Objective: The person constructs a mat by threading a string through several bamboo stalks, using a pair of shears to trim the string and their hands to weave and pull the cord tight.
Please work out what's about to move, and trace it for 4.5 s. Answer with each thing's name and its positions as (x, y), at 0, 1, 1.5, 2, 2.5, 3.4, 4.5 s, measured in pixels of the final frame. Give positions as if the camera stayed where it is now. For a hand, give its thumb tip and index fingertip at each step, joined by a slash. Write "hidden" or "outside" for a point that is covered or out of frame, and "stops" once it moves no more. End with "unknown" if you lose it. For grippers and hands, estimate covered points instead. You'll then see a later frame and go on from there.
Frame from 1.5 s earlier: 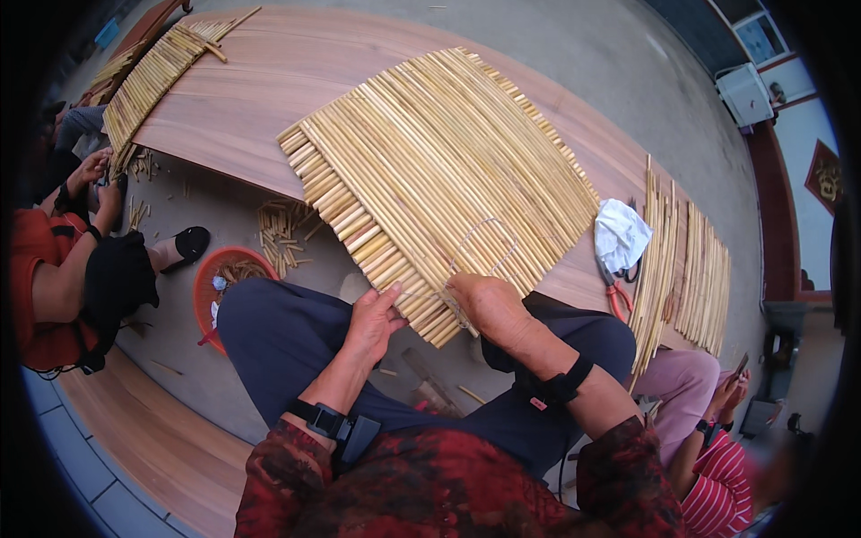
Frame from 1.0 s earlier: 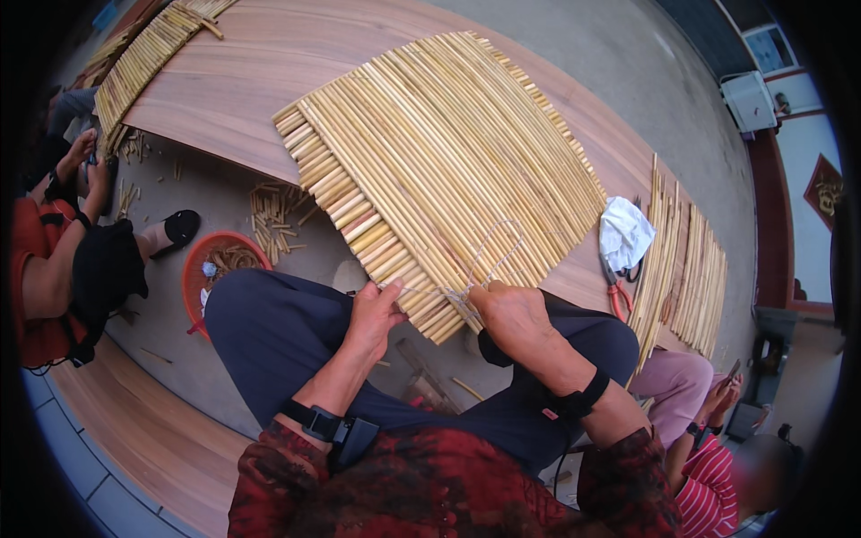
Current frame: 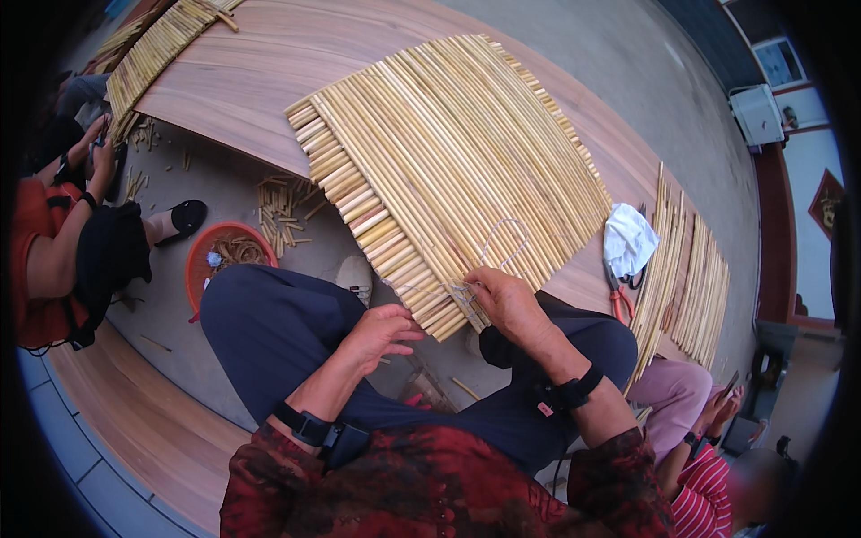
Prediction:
left hand: (409, 317)/(415, 316) (398, 323)/(391, 323) (396, 281)/(403, 278) unknown
right hand: (473, 290)/(471, 283) (475, 295)/(464, 286) (474, 297)/(466, 286) (477, 294)/(465, 286) (478, 302)/(466, 293) (503, 301)/(494, 294) (518, 301)/(502, 290)

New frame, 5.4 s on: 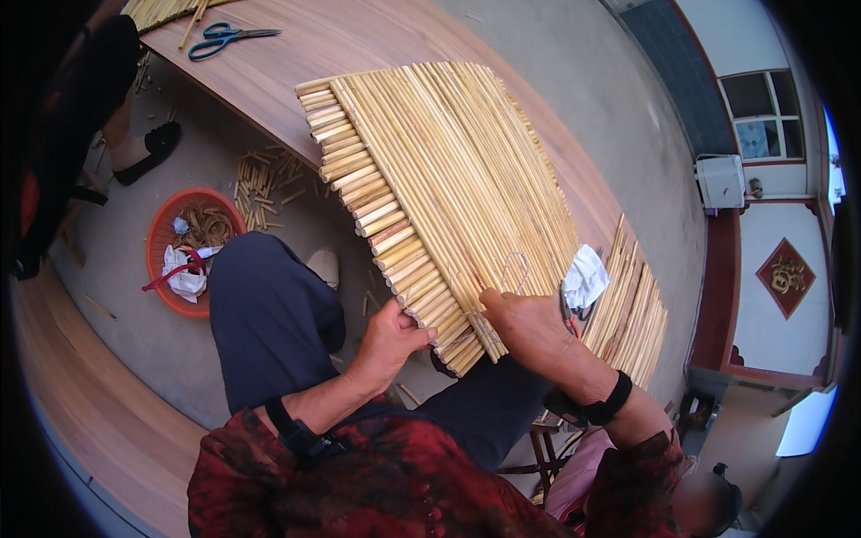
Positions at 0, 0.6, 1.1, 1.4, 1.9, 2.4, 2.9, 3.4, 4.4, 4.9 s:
large bamboo stalk mat: (444, 204) (439, 194) (636, 134) (647, 147) (642, 158) (651, 175) (661, 182) (669, 174) (711, 339) (605, 307)
left hand: (432, 330)/(425, 298) (447, 322)/(446, 290) (722, 229)/(727, 227) (727, 236)/(736, 229) (688, 300)/(682, 264) (683, 274)/(679, 246) (685, 321)/(689, 288) (678, 298)/(715, 269) (789, 309)/(811, 298) (790, 197)/(771, 151)
right hand: (497, 318)/(497, 311) (512, 312)/(512, 303) (695, 283)/(688, 261) (713, 285)/(700, 266) (715, 302)/(710, 282) (713, 298)/(708, 279) (706, 324)/(701, 307) (669, 325)/(665, 313) (760, 390)/(769, 325) (779, 265)/(766, 219)

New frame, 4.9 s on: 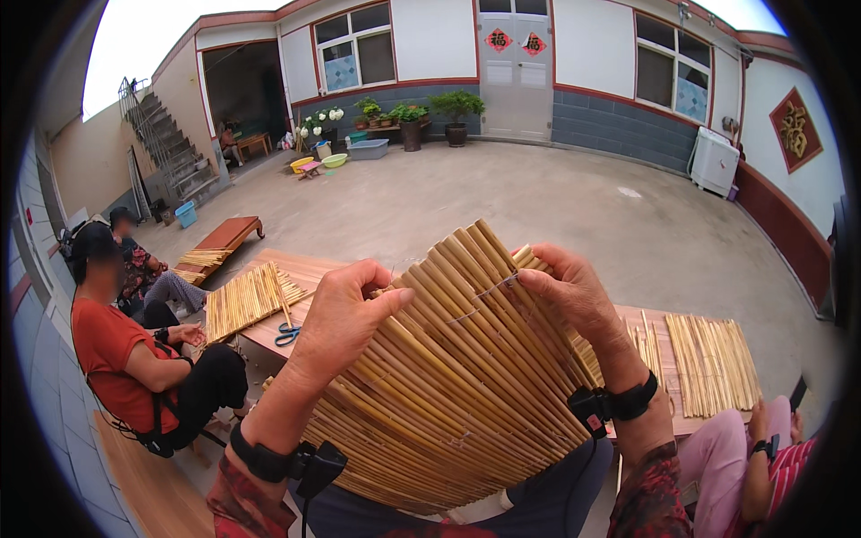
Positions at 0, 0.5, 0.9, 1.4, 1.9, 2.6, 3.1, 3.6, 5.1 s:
large bamboo stalk mat: (437, 383) (438, 395) (445, 369) (443, 368) (410, 413) (397, 409) (394, 416) stops
thin white string: hidden hidden hidden (472, 376) (433, 438) (435, 426) (418, 423) (432, 429) (435, 435)
left hand: (405, 295)/(393, 294) (427, 308)/(428, 300) (423, 304)/(423, 295) (409, 403)/(420, 389) (378, 490)/(346, 463) (418, 490)/(419, 474) (395, 522)/(379, 519) (428, 514)/(437, 498) (429, 514)/(436, 499)
right hand: (526, 272)/(513, 261) (519, 276)/(510, 264) (536, 275)/(525, 257) (519, 411)/(520, 403) (461, 511)/(451, 495) (425, 474)/(429, 466) (420, 453)/(422, 448) (431, 475)/(438, 470) (446, 479)/(447, 476)

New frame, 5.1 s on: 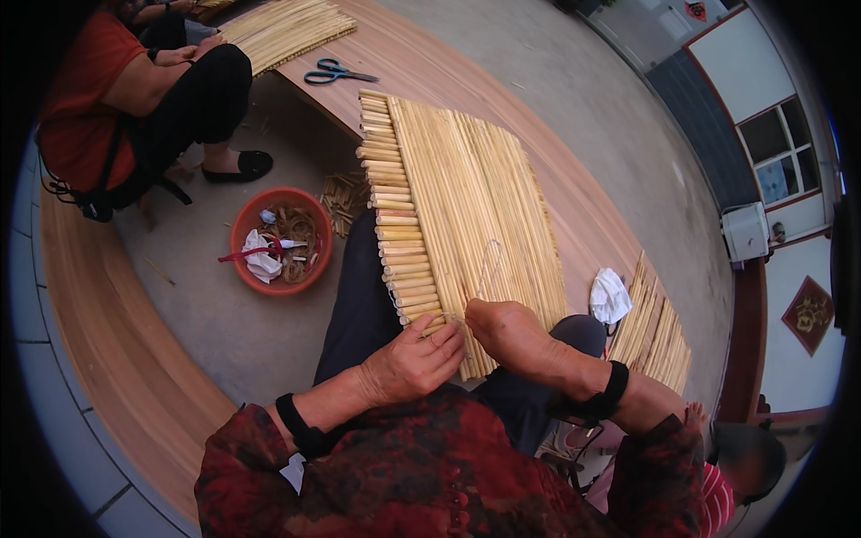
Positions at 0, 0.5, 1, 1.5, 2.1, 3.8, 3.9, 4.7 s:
large bamboo stalk mat: (457, 218) (462, 220) (466, 221) (472, 225) (468, 221) (489, 231) (491, 231) (476, 230)
thin white string: (491, 269) (485, 279) (486, 283) (489, 277) (489, 275) (474, 284) (477, 284) (482, 277)
left hand: (445, 364)/(461, 349) (442, 363)/(456, 352) (441, 363)/(455, 351) (437, 366)/(456, 353) (437, 365)/(454, 354) (414, 383)/(437, 359) (413, 382)/(435, 359) (433, 379)/(433, 360)
right hand: (478, 327)/(481, 323) (489, 323)/(497, 324) (496, 334)/(500, 328) (458, 319)/(466, 312) (461, 325)/(467, 319) (484, 336)/(482, 325) (482, 335)/(480, 325) (455, 319)/(463, 314)

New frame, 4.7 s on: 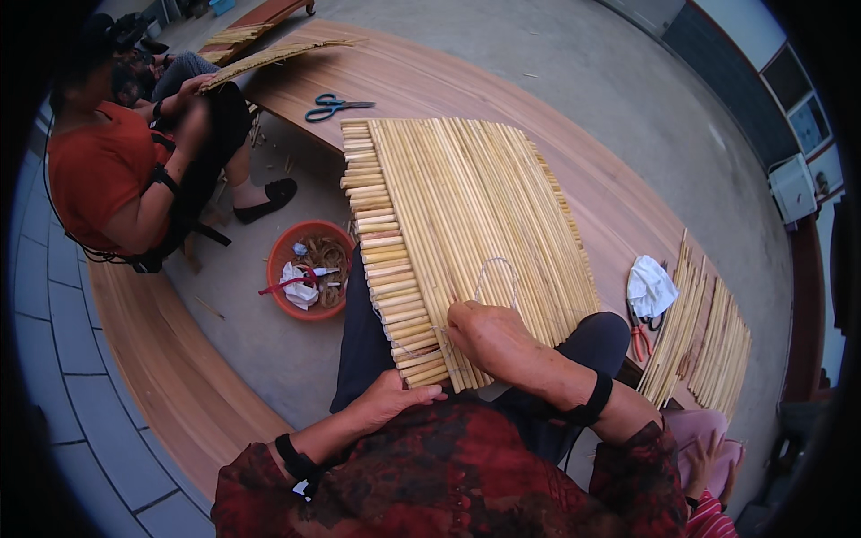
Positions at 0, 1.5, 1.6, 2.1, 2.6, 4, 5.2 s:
large bamboo stalk mat: (464, 238) (451, 228) (453, 222) (503, 243) (483, 248) stops
thin white string: (492, 284) (477, 302) (478, 302) (493, 306) stops
red-handled pliers: (638, 335) (638, 335) (638, 335) (638, 335) (637, 327) (486, 392) (466, 388)
left hand: (436, 391)/(443, 372) (454, 372)/(458, 348) (454, 373)/(457, 345) (455, 373)/(456, 347) (446, 374)/(445, 350) (489, 410)/(500, 394) (467, 394)/(475, 397)
right hand: (451, 331)/(461, 325) (468, 350)/(481, 342) (474, 346)/(481, 326) (656, 321)/(656, 318) (637, 335)/(643, 329) (493, 422)/(507, 388) (456, 431)/(470, 398)

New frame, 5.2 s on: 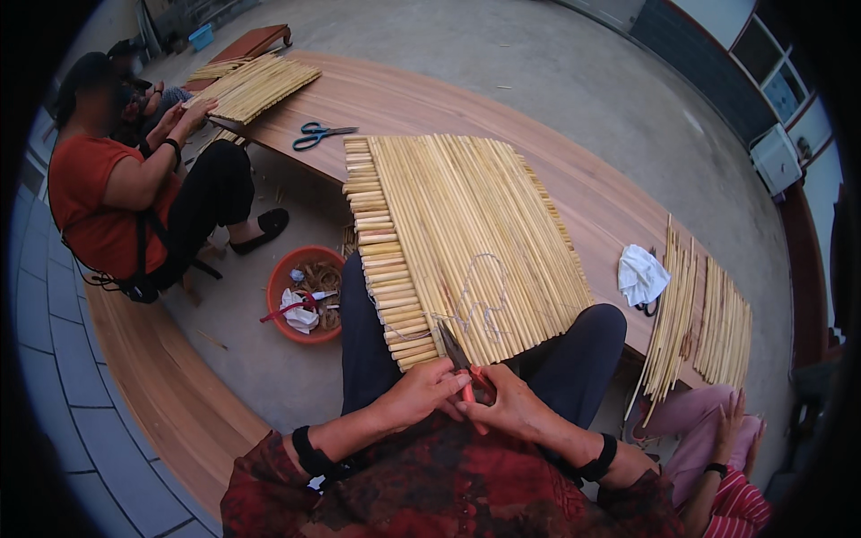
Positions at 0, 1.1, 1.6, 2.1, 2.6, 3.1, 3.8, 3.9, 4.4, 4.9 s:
thin white string: (479, 296) (481, 295) (480, 293) (480, 291) (475, 296) (487, 288) stops
red-handled pliers: (463, 367) (454, 351) (452, 351) (454, 352) (515, 335) (527, 338) (538, 362) (572, 368) (626, 319) (625, 319)
left hand: (465, 375)/(475, 380) (424, 361)/(427, 370) (409, 332)/(417, 328) (407, 333)/(417, 324) (402, 331)/(412, 324) (403, 372)/(400, 377) (450, 268)/(451, 280) (440, 253)/(440, 263) (441, 293)/(437, 300) (434, 295)/(429, 305)
right hand: (458, 409)/(470, 381) (449, 381)/(467, 366) (452, 376)/(470, 365) (453, 380)/(468, 359) (501, 371)/(516, 345) (530, 368)/(522, 351) (544, 392)/(535, 374) (578, 383)/(566, 368) (624, 329)/(629, 332) (627, 329)/(632, 331)

